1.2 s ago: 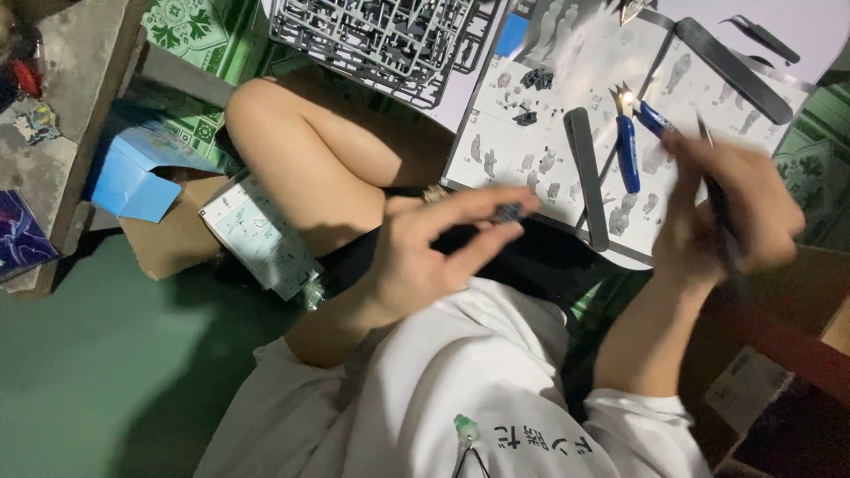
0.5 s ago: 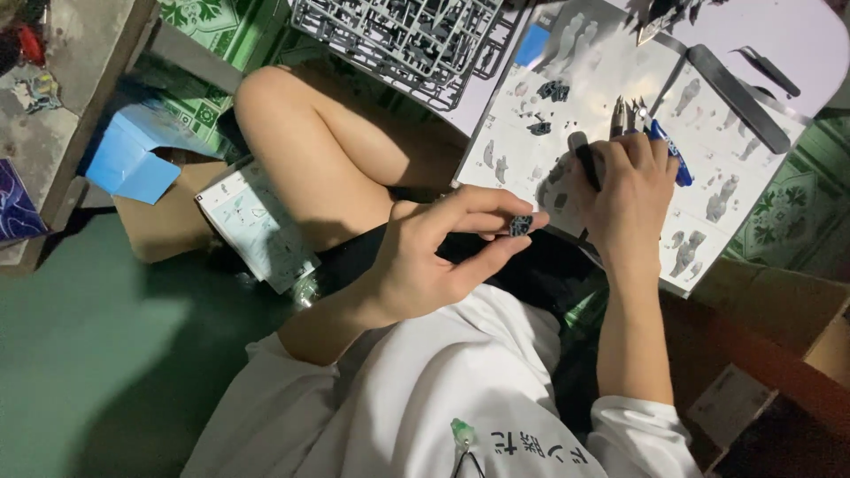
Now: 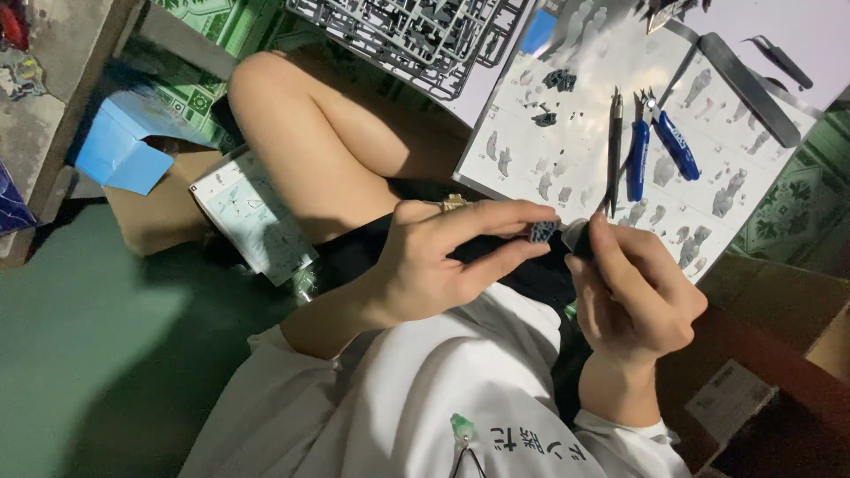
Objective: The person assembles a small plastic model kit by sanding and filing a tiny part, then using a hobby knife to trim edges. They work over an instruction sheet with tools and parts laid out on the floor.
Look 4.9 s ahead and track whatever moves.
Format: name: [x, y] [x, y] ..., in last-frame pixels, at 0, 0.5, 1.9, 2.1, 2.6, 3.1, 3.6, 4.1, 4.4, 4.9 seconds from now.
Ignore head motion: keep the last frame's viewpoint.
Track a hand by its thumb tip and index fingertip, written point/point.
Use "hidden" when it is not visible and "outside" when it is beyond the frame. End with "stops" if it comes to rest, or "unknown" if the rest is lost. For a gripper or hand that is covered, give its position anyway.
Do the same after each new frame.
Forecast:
small dark plastic model part: [541, 231] [548, 247] [560, 252] [559, 252] [560, 253] [564, 262] [562, 271] [565, 275] [561, 265] [560, 219]
gray sanding stick: [579, 239] [575, 244] [606, 241] [588, 249] [598, 255] [597, 273] [585, 275] [582, 272] [588, 271] [595, 228]
left hand: [535, 247]/[539, 214] [543, 259]/[552, 227] [552, 265]/[561, 233] [552, 262]/[565, 233] [553, 262]/[566, 233] [555, 270]/[561, 242] [547, 279]/[557, 257] [551, 287]/[557, 265] [548, 273]/[553, 251] [556, 230]/[550, 208]
right hand: [575, 243]/[596, 227] [574, 248]/[591, 234] [597, 246]/[617, 229] [585, 251]/[604, 237] [597, 258]/[614, 245] [597, 275]/[618, 259] [584, 280]/[597, 265] [578, 278]/[594, 260] [589, 276]/[608, 261] [594, 240]/[607, 215]

